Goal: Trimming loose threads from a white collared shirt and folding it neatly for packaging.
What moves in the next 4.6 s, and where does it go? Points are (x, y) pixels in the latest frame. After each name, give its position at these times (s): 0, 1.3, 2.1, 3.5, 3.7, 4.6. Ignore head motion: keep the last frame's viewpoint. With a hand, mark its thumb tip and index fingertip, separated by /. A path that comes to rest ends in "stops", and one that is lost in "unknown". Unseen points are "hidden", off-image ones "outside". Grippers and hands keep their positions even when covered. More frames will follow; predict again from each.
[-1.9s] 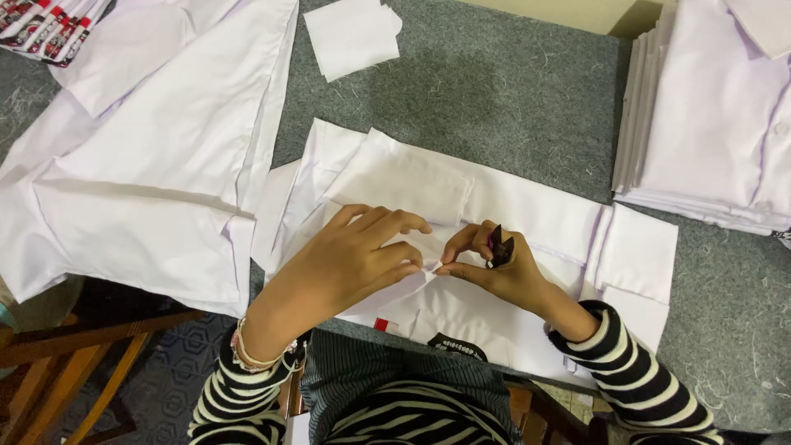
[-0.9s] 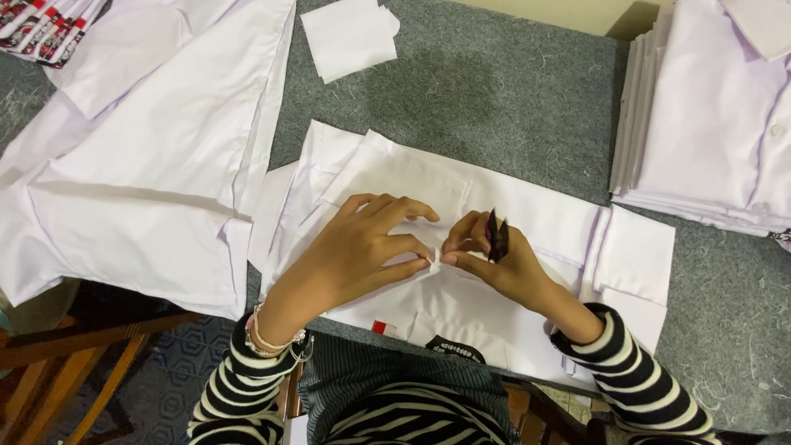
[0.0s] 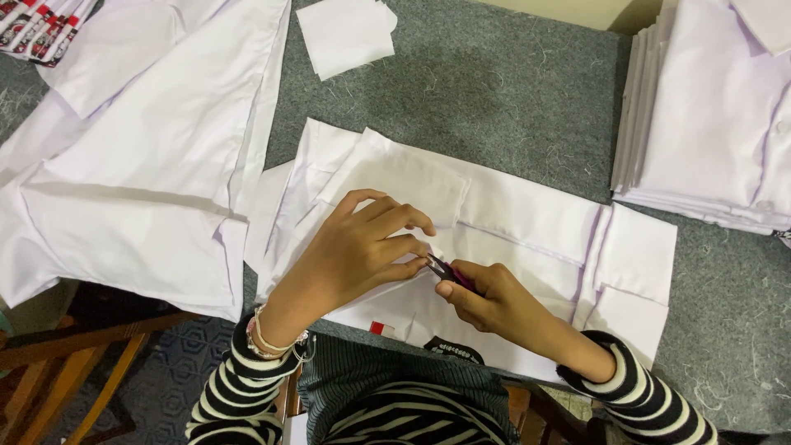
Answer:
black and pink thread snips: (452, 274) (472, 259) (454, 269) (470, 259) (486, 254) (494, 260)
left hand: (429, 251)/(420, 254) (430, 260)/(431, 254) (429, 253)/(431, 251) (432, 255)/(435, 253) (433, 258)/(438, 256) (451, 285)/(438, 259)
right hand: (438, 287)/(461, 305) (458, 279)/(462, 243) (452, 285)/(455, 262) (465, 268)/(467, 254) (479, 265)/(475, 246) (451, 265)/(455, 260)

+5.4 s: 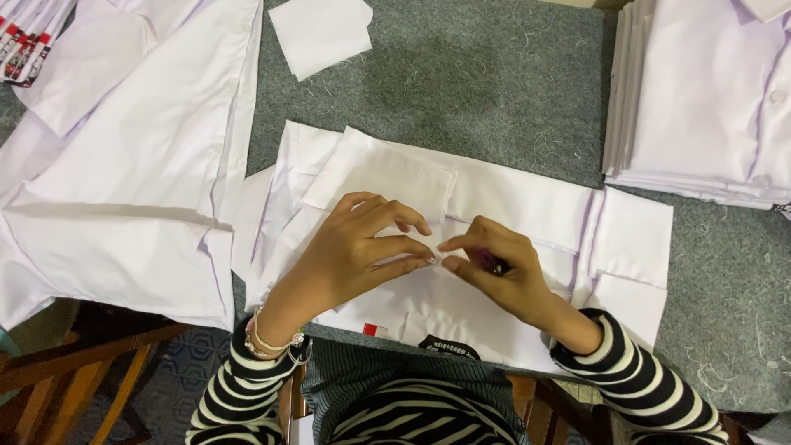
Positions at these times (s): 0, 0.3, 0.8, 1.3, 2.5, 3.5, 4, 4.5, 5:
black and pink thread snips: (489, 261) (485, 262) (479, 255) (480, 253) (452, 280) (431, 283) (433, 284) (428, 294) (429, 292)
left hand: (426, 262)/(422, 257) (432, 266)/(425, 257) (431, 265)/(427, 258) (438, 271)/(433, 256) (410, 293)/(401, 293) (397, 273)/(392, 275) (401, 277)/(395, 276) (400, 285)/(391, 288) (406, 287)/(396, 287)
right hand: (445, 260)/(445, 249) (442, 265)/(443, 257) (443, 259)/(446, 258) (449, 256)/(450, 256) (424, 296)/(426, 274) (421, 299)/(419, 276) (419, 301)/(417, 275) (418, 308)/(407, 279) (415, 307)/(405, 281)

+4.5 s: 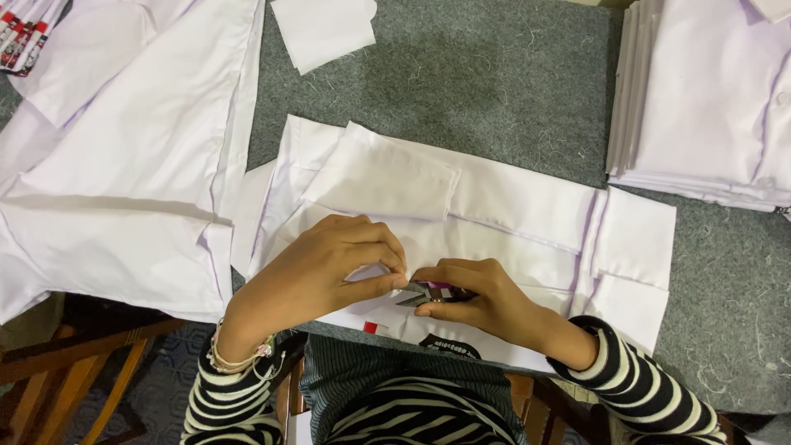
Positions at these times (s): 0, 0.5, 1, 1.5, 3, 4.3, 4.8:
black and pink thread snips: (433, 293) (434, 292) (431, 294) (436, 293) (505, 131) (508, 138) (508, 138)
left hand: (404, 284)/(394, 286) (410, 285)/(400, 286) (411, 286)/(401, 286) (411, 280)/(399, 278) (283, 292)/(336, 281) (351, 275)/(354, 224) (342, 268)/(341, 219)
right hand: (421, 307)/(410, 277) (417, 305)/(408, 279) (417, 307)/(408, 286) (420, 306)/(414, 280) (481, 155)/(480, 125) (399, 367)/(385, 326) (436, 307)/(427, 299)

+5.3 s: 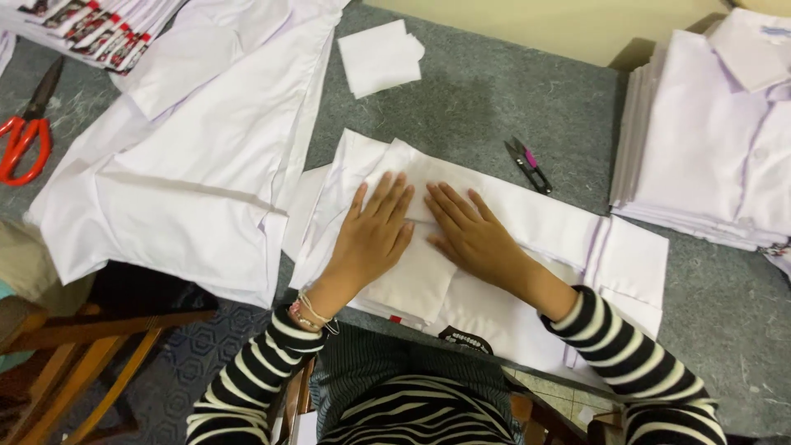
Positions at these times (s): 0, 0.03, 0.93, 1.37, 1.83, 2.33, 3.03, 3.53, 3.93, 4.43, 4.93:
right hand: (429, 239)/(424, 201) (429, 238)/(426, 198) (489, 230)/(483, 201) (494, 222)/(489, 199) (475, 202)/(467, 198) (593, 192)/(588, 183) (597, 194)/(594, 192) (584, 233)/(571, 218) (547, 259)/(546, 255) (542, 251)/(541, 250) (617, 198)/(616, 205)

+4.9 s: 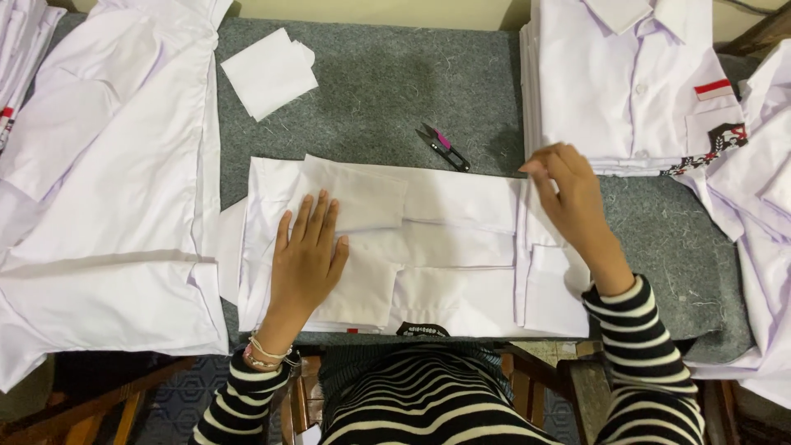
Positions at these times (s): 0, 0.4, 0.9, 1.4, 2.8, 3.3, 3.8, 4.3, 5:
white collared shirt: (414, 248) (414, 248) (414, 248) (414, 248) (414, 248) (413, 253) (420, 252) (389, 248) (339, 237)
left hand: (343, 238)/(335, 202) (343, 238)/(335, 203) (343, 238)/(335, 202) (344, 238)/(336, 202) (381, 153)/(371, 154) (473, 203)/(480, 192) (545, 262)/(552, 217) (489, 219)/(498, 179) (284, 236)/(319, 206)
right hand: (525, 165)/(525, 172) (516, 219)/(502, 212) (504, 234)/(508, 230) (513, 183)/(527, 182) (573, 242)/(578, 231) (595, 245)/(585, 246) (563, 270)/(569, 228) (489, 247)/(493, 191) (251, 262)/(248, 217)

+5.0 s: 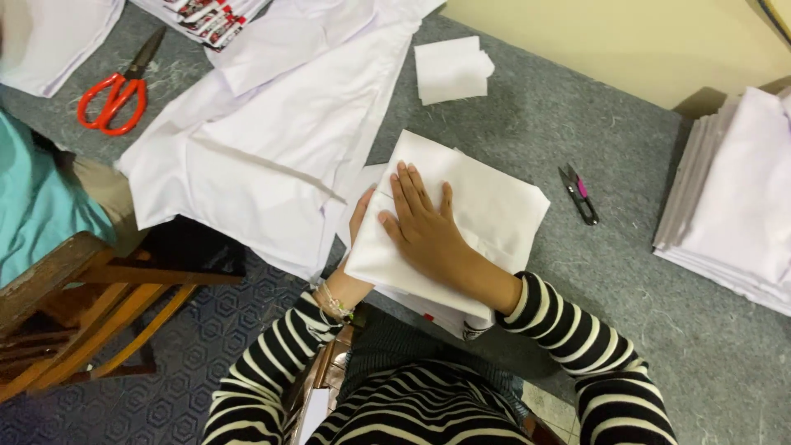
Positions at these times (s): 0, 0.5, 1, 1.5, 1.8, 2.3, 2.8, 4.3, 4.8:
white collared shirt: (445, 231) (445, 232) (454, 235) (445, 236) (446, 237) (439, 240) (438, 242) (504, 259) (500, 260)
left hand: (431, 206)/(464, 195) (366, 205)/(412, 201) (377, 249)/(408, 226) (365, 251)/(381, 235) (356, 268)/(354, 263) (350, 266)/(340, 266) (342, 249)/(345, 248) (443, 308)/(434, 284) (423, 300)/(419, 303)
right hand: (381, 216)/(390, 178) (383, 215)/(403, 178) (399, 215)/(419, 184) (383, 215)/(386, 185) (383, 220)/(384, 189) (434, 171)/(446, 145) (468, 187)/(492, 208) (581, 254)/(584, 247) (582, 252)/(589, 231)

